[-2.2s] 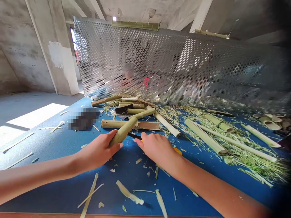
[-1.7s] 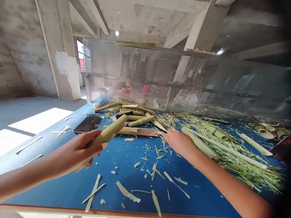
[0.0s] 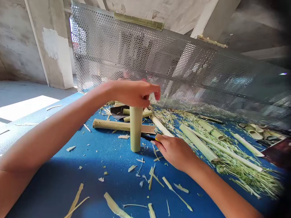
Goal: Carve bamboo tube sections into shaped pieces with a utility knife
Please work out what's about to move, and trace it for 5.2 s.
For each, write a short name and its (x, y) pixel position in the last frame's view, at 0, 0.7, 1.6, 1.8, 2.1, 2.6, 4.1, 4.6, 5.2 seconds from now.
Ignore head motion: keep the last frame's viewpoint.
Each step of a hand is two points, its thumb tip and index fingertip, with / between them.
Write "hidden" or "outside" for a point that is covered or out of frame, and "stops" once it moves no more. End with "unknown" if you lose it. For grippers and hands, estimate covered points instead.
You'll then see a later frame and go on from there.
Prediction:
short green bamboo tube: (135, 124) (137, 128) (142, 132) (143, 131) (143, 131) (142, 131) (147, 134) (145, 133) (141, 132)
black and yellow utility knife: (156, 140) (154, 149) (157, 155) (156, 157) (152, 161) (160, 154) (156, 157) (153, 161) (160, 153)
left hand: (147, 109)/(158, 106) (147, 113)/(149, 117) (153, 117)/(157, 119) (155, 117)/(158, 120) (154, 117)/(156, 120) (156, 119)/(157, 122) (161, 123)/(162, 128) (159, 121)/(161, 126) (154, 122)/(154, 125)
right hand: (155, 141)/(157, 144) (155, 150)/(157, 158) (160, 153)/(158, 161) (158, 158)/(158, 163) (154, 164)/(154, 167) (157, 152)/(161, 162) (158, 158)/(159, 161) (156, 163)/(159, 168) (159, 153)/(161, 160)

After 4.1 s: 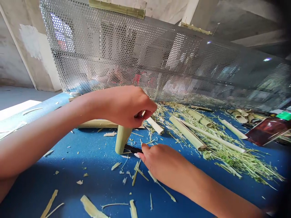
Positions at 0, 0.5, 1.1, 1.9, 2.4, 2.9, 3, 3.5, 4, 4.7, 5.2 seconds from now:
short green bamboo tube: (125, 130) (123, 130) (119, 129) (119, 131) (120, 129) (120, 135) (121, 134) (120, 130) (120, 132) (119, 132) (117, 137)
black and yellow utility knife: (141, 152) (139, 156) (144, 148) (141, 152) (140, 154) (142, 157) (143, 158) (144, 151) (138, 162) (148, 165) (141, 160)
left hand: (139, 117)/(140, 122) (137, 115)/(139, 120) (133, 117)/(132, 120) (133, 116)/(130, 122) (133, 114)/(129, 118) (138, 119)/(133, 122) (139, 119)/(134, 122) (135, 115)/(130, 119) (135, 116)/(131, 121) (135, 116)/(130, 119) (136, 121)/(132, 118)
right hand: (142, 153)/(144, 156) (142, 158)/(146, 163) (142, 149)/(146, 155) (138, 149)/(141, 157) (140, 152)/(144, 159) (140, 155)/(143, 162) (139, 158)/(143, 164) (141, 150)/(143, 157) (139, 158)/(144, 164) (137, 150)/(146, 171) (140, 155)/(140, 165)

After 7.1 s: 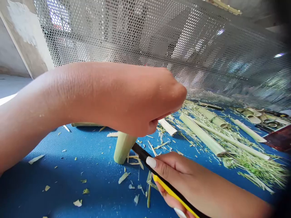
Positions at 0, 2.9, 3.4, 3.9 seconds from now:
short green bamboo tube: (126, 140) (116, 133) (114, 132) (116, 134)
black and yellow utility knife: (166, 184) (130, 161) (167, 172) (139, 158)
left hand: (150, 116)/(149, 114) (132, 119)/(126, 112) (131, 124)/(123, 110) (137, 123)/(125, 114)
right hand: (145, 156)/(159, 188) (128, 170)/(129, 177) (137, 147)/(153, 165) (138, 162)/(138, 175)

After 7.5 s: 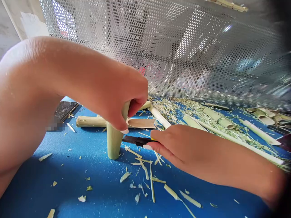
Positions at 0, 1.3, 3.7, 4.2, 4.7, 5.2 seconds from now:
short green bamboo tube: (115, 132) (114, 136) (110, 137) stops
black and yellow utility knife: (153, 142) (143, 150) hidden (134, 172) (144, 152) (130, 168)
left hand: (132, 122)/(123, 110) (136, 127)/(125, 117) (125, 127)/(117, 115) unknown
right hand: (152, 145)/(162, 155) (137, 151)/(152, 157) unknown

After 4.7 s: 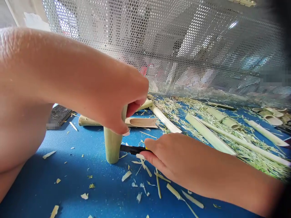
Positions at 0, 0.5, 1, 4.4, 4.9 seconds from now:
short green bamboo tube: (112, 137) (111, 138) (105, 147) hidden hidden
black and yellow utility knife: (145, 151) (131, 167) (137, 157) (134, 167) (130, 172)
right hand: (140, 153)/(156, 161) (128, 170)/(140, 168) (132, 156)/(146, 165) (125, 177)/(141, 181) (124, 176)/(137, 178)

